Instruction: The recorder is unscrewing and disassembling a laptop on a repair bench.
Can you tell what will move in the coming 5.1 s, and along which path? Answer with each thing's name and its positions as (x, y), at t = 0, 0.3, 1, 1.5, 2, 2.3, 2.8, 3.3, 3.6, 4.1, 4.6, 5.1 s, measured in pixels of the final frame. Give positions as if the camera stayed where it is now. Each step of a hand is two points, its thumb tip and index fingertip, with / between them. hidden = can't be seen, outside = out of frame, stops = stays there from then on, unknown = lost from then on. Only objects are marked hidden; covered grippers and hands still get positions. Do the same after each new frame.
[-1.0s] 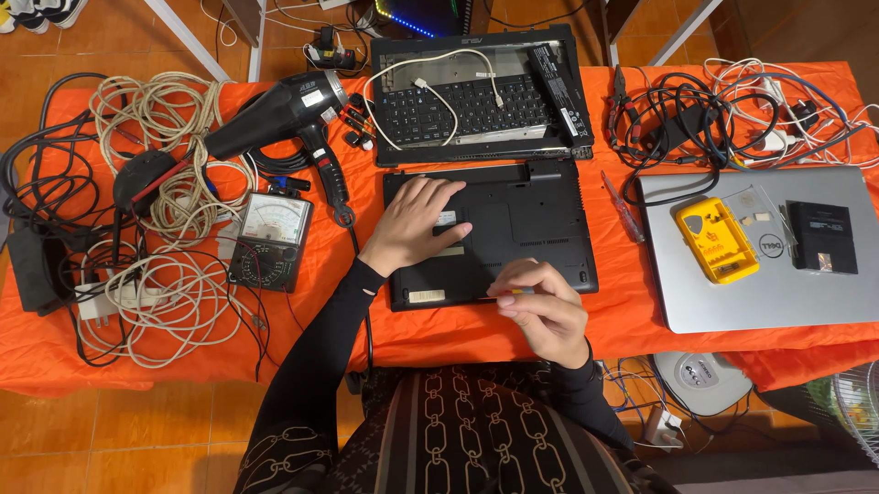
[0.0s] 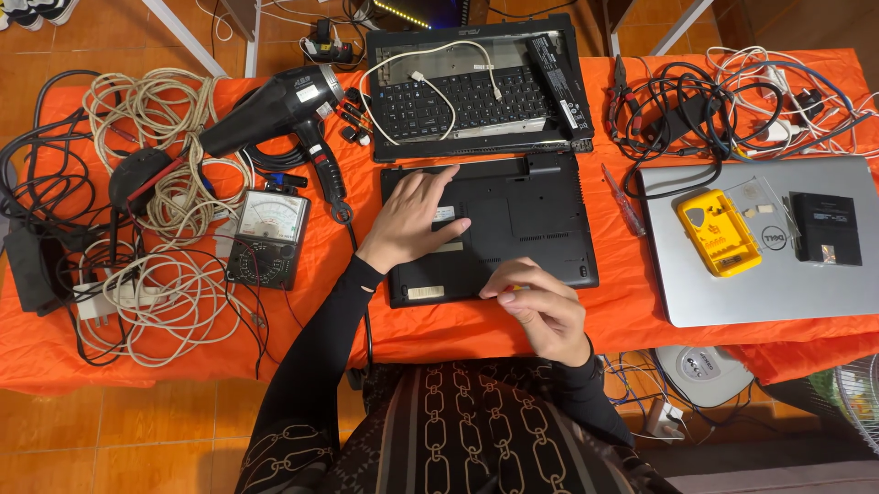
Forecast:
left hand: (468, 224)/(451, 163) (467, 226)/(451, 164) (467, 225)/(451, 164) (468, 225)/(452, 165) (466, 225)/(451, 166) (466, 229)/(451, 172) (461, 229)/(445, 177) (461, 233)/(446, 181) (461, 233)/(444, 180) (467, 230)/(443, 170) (472, 226)/(441, 162) (474, 232)/(448, 158)
right hand: (504, 306)/(500, 297) (496, 313)/(503, 306) (512, 307)/(504, 291) (515, 304)/(511, 281) (516, 304)/(512, 287) (517, 314)/(515, 310) (510, 311)/(526, 292) (498, 311)/(508, 283) (518, 301)/(530, 278) (506, 313)/(510, 302) (505, 309)/(501, 305) (511, 298)/(504, 285)

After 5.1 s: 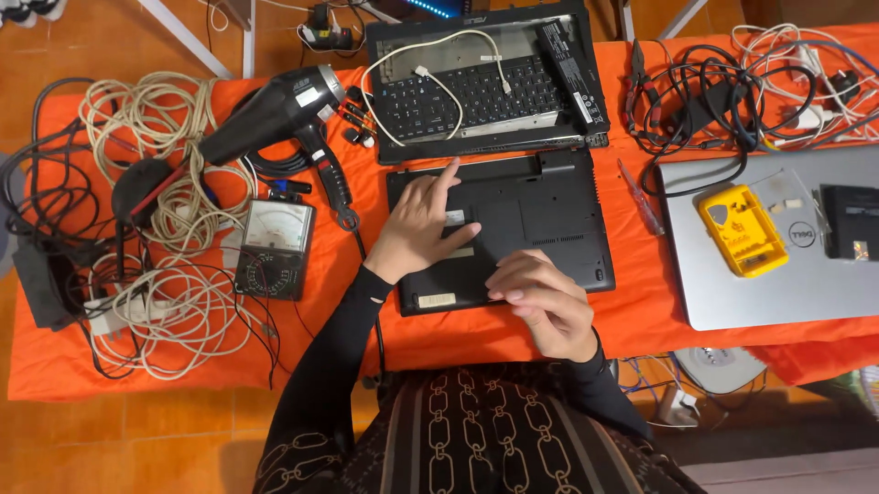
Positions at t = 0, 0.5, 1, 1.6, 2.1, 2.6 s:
right hand: (516, 307)/(508, 294) (508, 310)/(503, 296) (519, 310)/(513, 295) (512, 322)/(511, 306) (510, 317)/(504, 305) (503, 325)/(504, 312)

